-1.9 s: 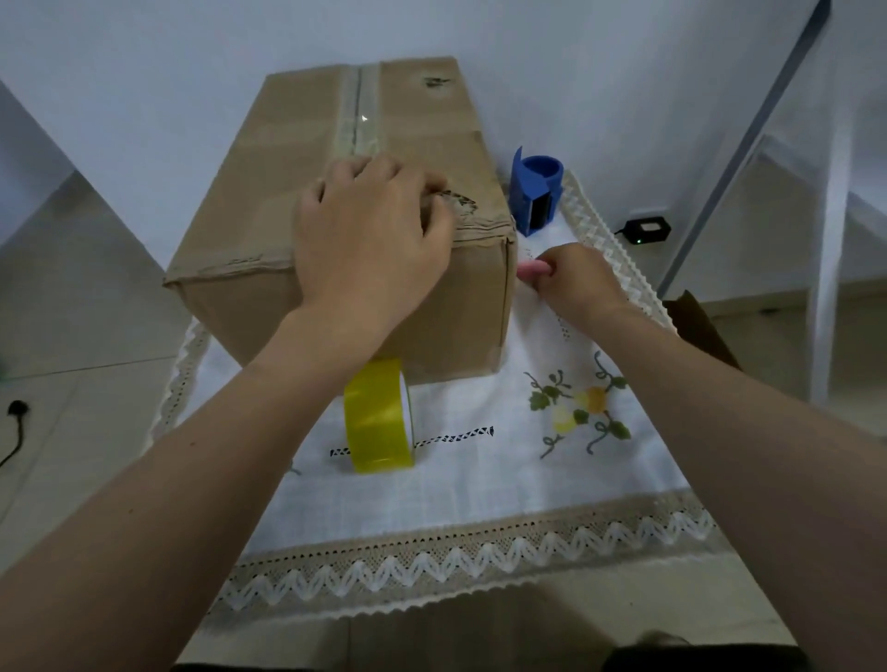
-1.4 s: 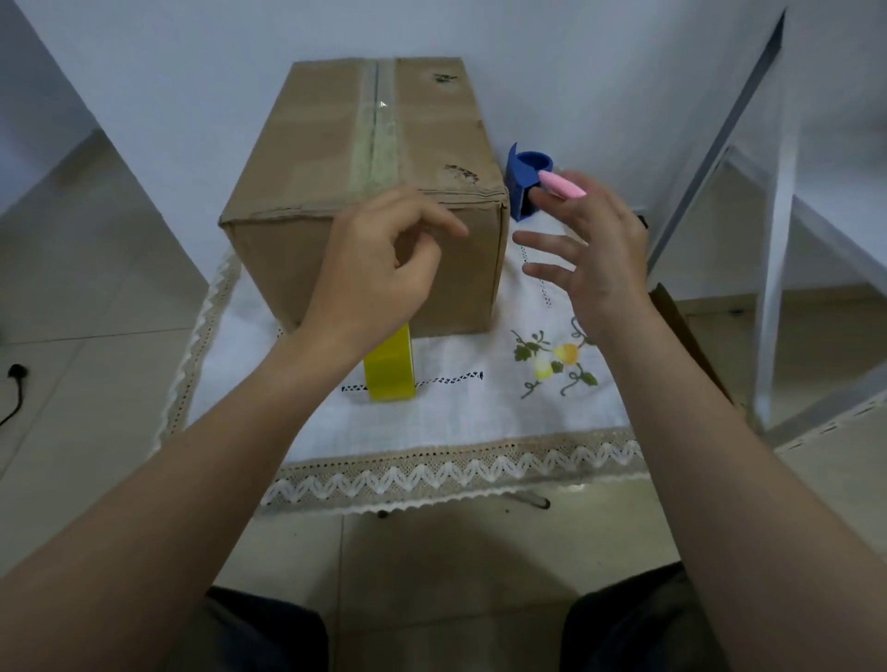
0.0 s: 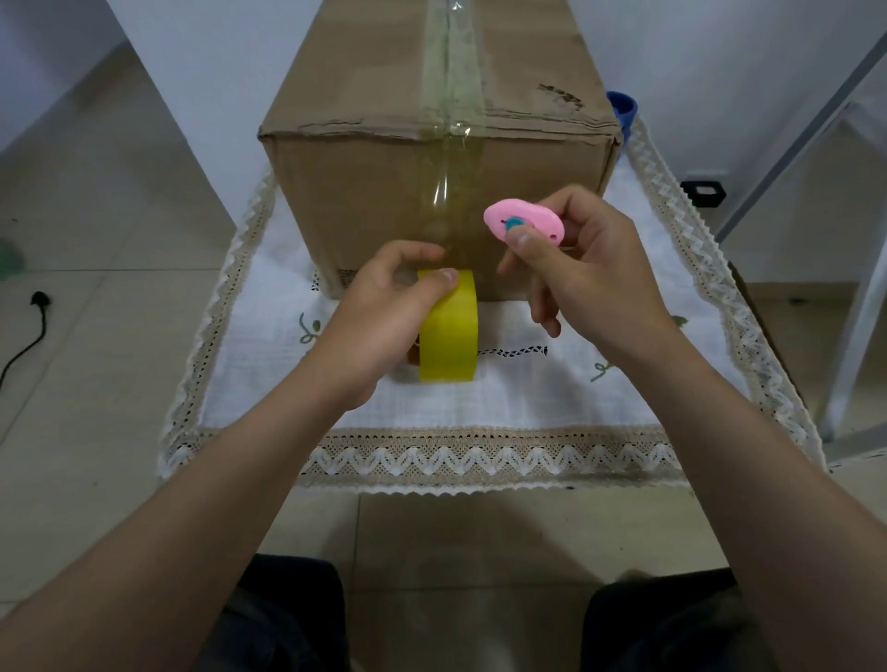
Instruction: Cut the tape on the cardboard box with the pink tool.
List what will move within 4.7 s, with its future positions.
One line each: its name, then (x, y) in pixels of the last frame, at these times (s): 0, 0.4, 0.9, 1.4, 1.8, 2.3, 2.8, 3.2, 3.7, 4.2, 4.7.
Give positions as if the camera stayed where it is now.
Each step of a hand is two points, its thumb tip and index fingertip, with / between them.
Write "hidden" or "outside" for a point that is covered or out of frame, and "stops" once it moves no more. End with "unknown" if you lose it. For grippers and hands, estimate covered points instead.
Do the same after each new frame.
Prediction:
pink mini box cutter: (524, 222) (520, 221) (554, 199) (498, 236) (469, 252) (452, 257) (447, 254) (477, 255) (526, 276) (504, 333) (504, 333)
yellow tape roll: (448, 326) (450, 324) (454, 321) (452, 324) (454, 327) (450, 332) (450, 331) (451, 327) (455, 325) (462, 326) (499, 324)
left hand: (458, 264)/(453, 250) (453, 265)/(453, 253) (455, 259)/(457, 251) (465, 280)/(448, 235) (467, 289)/(456, 230) (464, 292)/(451, 235) (460, 291)/(452, 235) (464, 289)/(451, 231) (463, 284)/(448, 228) (467, 282)/(450, 226) (481, 269)/(462, 225)
right hand: (514, 234)/(528, 238) (519, 232)/(501, 229) (545, 205)/(523, 185) (474, 246)/(491, 243) (450, 261)/(462, 255) (436, 265)/(446, 262) (436, 259)/(444, 262) (453, 260)/(469, 264) (511, 279)/(539, 293) (486, 253)/(509, 319) (491, 278)/(536, 297)

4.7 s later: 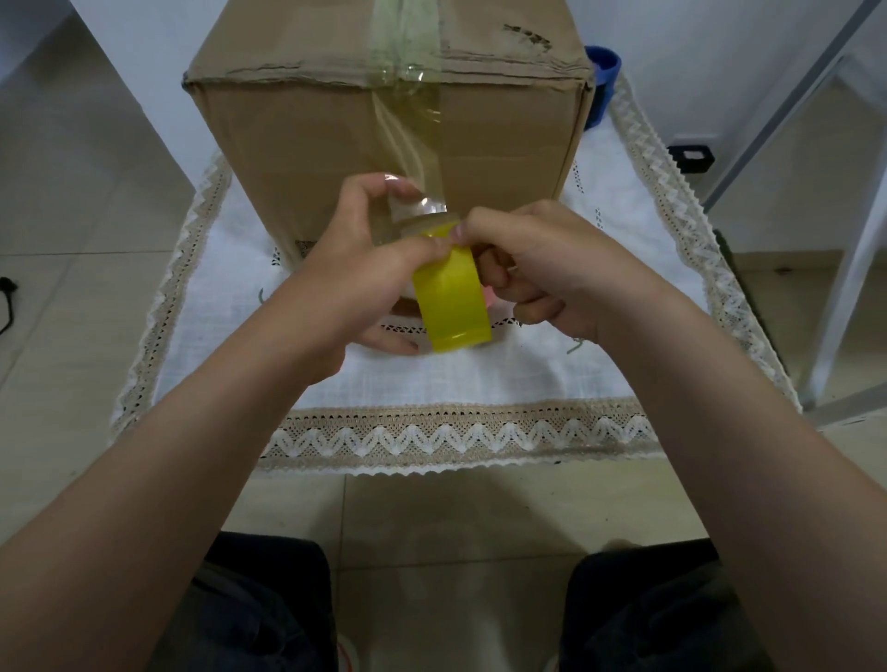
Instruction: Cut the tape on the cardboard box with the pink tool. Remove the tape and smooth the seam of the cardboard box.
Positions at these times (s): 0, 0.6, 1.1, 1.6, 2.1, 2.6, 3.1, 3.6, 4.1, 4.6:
yellow tape roll: (450, 288) (617, 307) (623, 272) stops
left hand: (443, 233)/(422, 186) (401, 174)/(422, 192) (400, 180)/(415, 192) (403, 181)/(421, 209) (405, 183)/(421, 209) (402, 201)/(414, 221) (403, 191)/(407, 198) (401, 195)/(402, 203) stops
right hand: (455, 244)/(500, 262) (551, 271)/(606, 260) (545, 197)/(577, 212) (428, 174)/(429, 213) (429, 181)/(452, 230) (423, 193)/(442, 243) (424, 171)/(436, 210) (414, 105)/(445, 42) (359, 88)/(411, 31) (359, 170)/(422, 77)

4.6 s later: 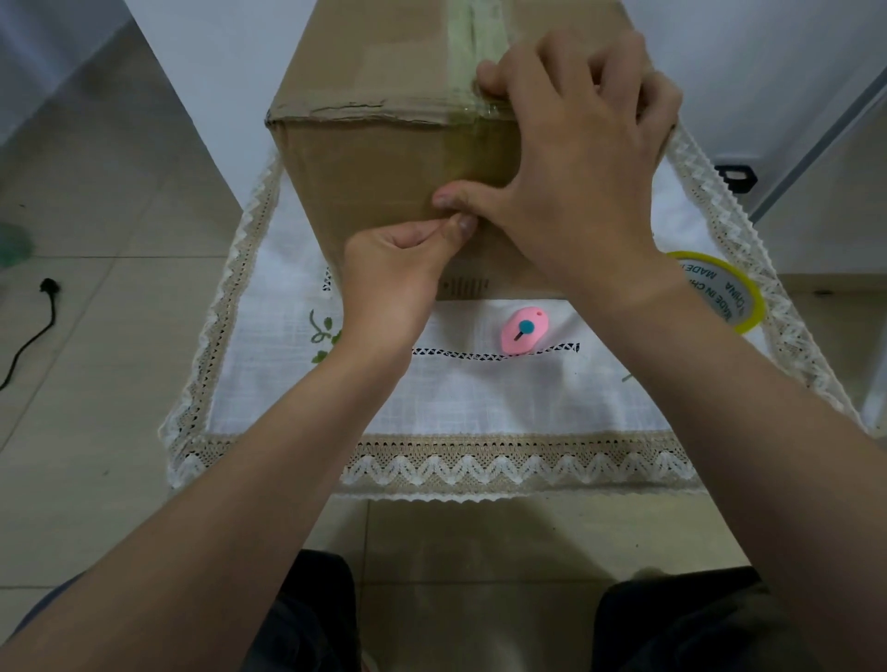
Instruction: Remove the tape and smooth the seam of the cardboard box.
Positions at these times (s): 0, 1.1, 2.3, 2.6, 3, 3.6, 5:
left hand: (462, 221)/(459, 226) (468, 216)/(460, 219) (470, 216)/(463, 223) (467, 217)/(463, 221) (468, 230)/(466, 234) (462, 235)/(473, 268) (475, 252)/(435, 83)
right hand: (432, 192)/(497, 102) (488, 123)/(495, 69) (493, 172)/(508, 77) (465, 158)/(509, 84) (457, 175)/(510, 92) (456, 236)/(522, 88) (496, 239)/(529, 81)

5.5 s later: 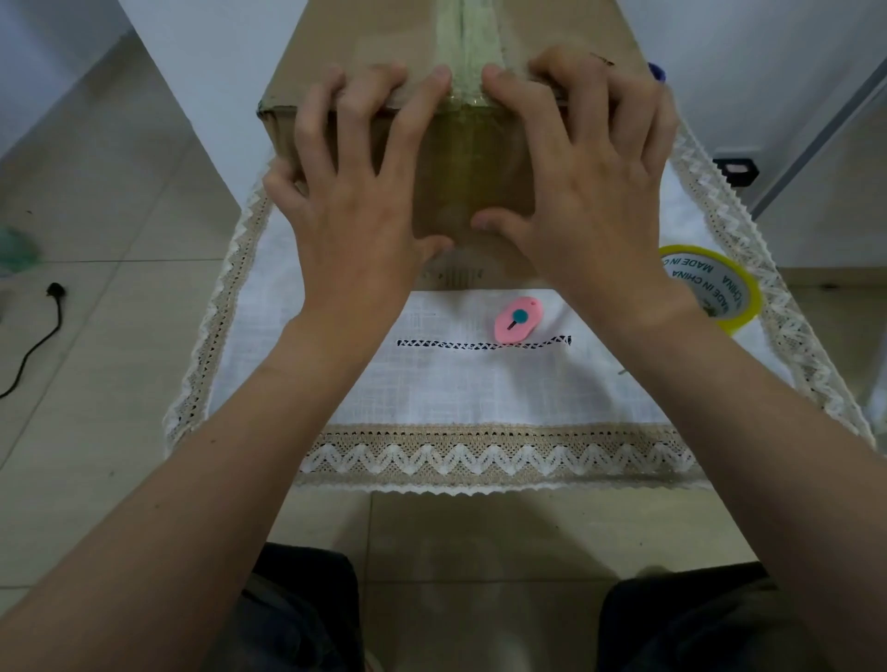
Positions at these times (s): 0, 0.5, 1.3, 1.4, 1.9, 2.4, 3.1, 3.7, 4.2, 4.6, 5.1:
left hand: (463, 246)/(420, 83) (466, 85)/(430, 83) (480, 202)/(419, 85) (478, 206)/(422, 86) (478, 209)/(426, 86) (470, 187)/(429, 87) (447, 85)/(437, 78) (482, 179)/(432, 85) (464, 239)/(424, 82) (467, 214)/(426, 74) (437, 120)/(437, 65)
right hand: (476, 218)/(511, 78) (488, 87)/(502, 67) (472, 178)/(512, 80) (474, 192)/(512, 82) (474, 196)/(518, 82) (459, 186)/(519, 90) (493, 118)/(510, 94) (478, 180)/(516, 91) (487, 241)/(524, 80) (506, 184)/(521, 73) (613, 134)/(613, 64)

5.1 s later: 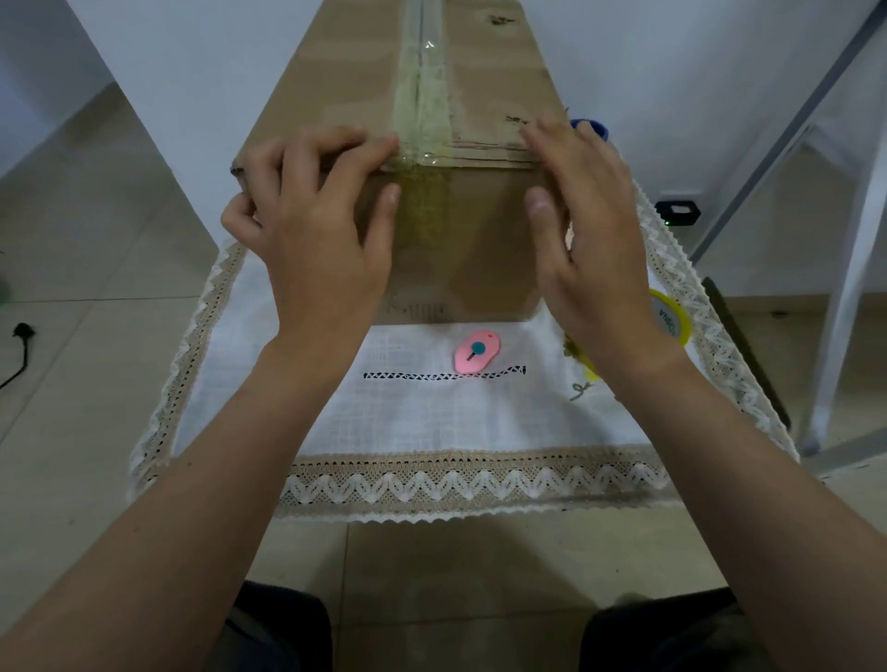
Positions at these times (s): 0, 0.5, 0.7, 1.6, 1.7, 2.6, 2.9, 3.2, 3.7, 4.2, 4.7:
yellow tape roll: (663, 321) (625, 337) (626, 335) (515, 361) (500, 372) (483, 383) (482, 384) (481, 386) (493, 390) (488, 395) (484, 398)
left hand: (390, 182)/(389, 137) (496, 278)/(521, 296) (496, 280)/(531, 295) (515, 343)/(513, 348) (494, 358)/(496, 358) (514, 325)/(477, 372) (497, 327)/(506, 374) (501, 323)/(493, 364) (477, 306)/(488, 326) (487, 301)/(492, 332) (487, 303)/(487, 327)
right hand: (543, 193)/(540, 136) (561, 320)/(596, 273) (564, 347)/(591, 282) (535, 298)/(526, 311) (526, 315)/(520, 325) (505, 314)/(504, 323) (514, 305)/(518, 317) (518, 306)/(519, 314) (516, 306)/(517, 309) (514, 319)/(512, 318) (508, 319)/(511, 320)

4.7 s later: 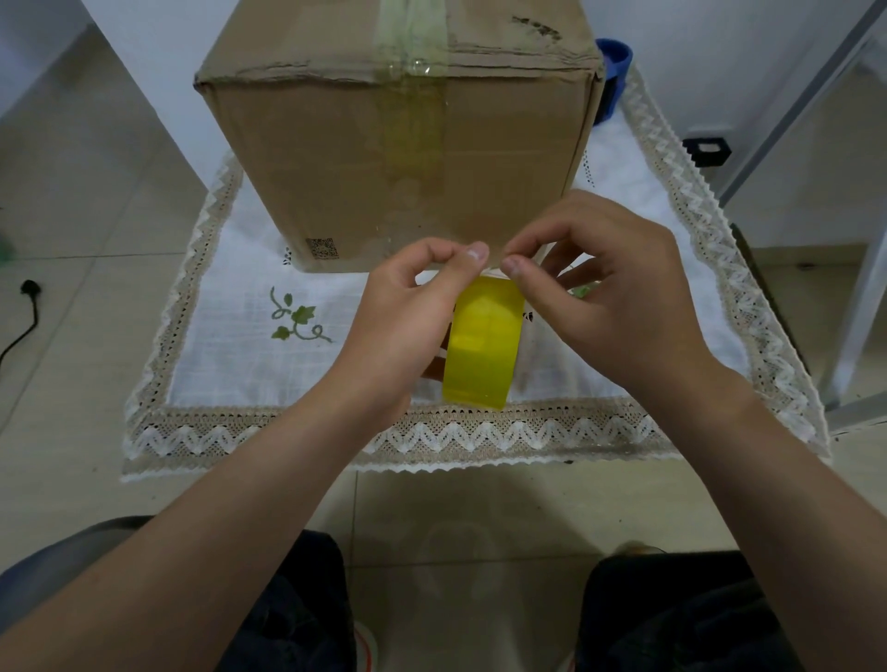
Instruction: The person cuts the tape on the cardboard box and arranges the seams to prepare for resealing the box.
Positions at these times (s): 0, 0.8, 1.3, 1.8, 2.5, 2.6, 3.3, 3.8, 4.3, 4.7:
yellow tape roll: (482, 342) (485, 340) (477, 338) (480, 335) (481, 333) (482, 335) (496, 329) (518, 308) (541, 286) (622, 258)
left hand: (489, 240)/(488, 268) (508, 266)/(507, 260) (494, 258)/(500, 265) (491, 258)/(503, 258) (484, 252)/(506, 253) (488, 257)/(492, 255) (490, 261)/(480, 234) (499, 279)/(478, 249) (525, 262)/(493, 264) (463, 255)/(477, 260)
right hand: (512, 258)/(515, 259) (518, 255)/(523, 256) (513, 254)/(504, 237) (510, 255)/(513, 253) (506, 259)/(500, 246) (506, 264)/(500, 258) (514, 245)/(514, 262) (519, 249)/(560, 247) (539, 255)/(558, 224) (605, 219)/(646, 205)

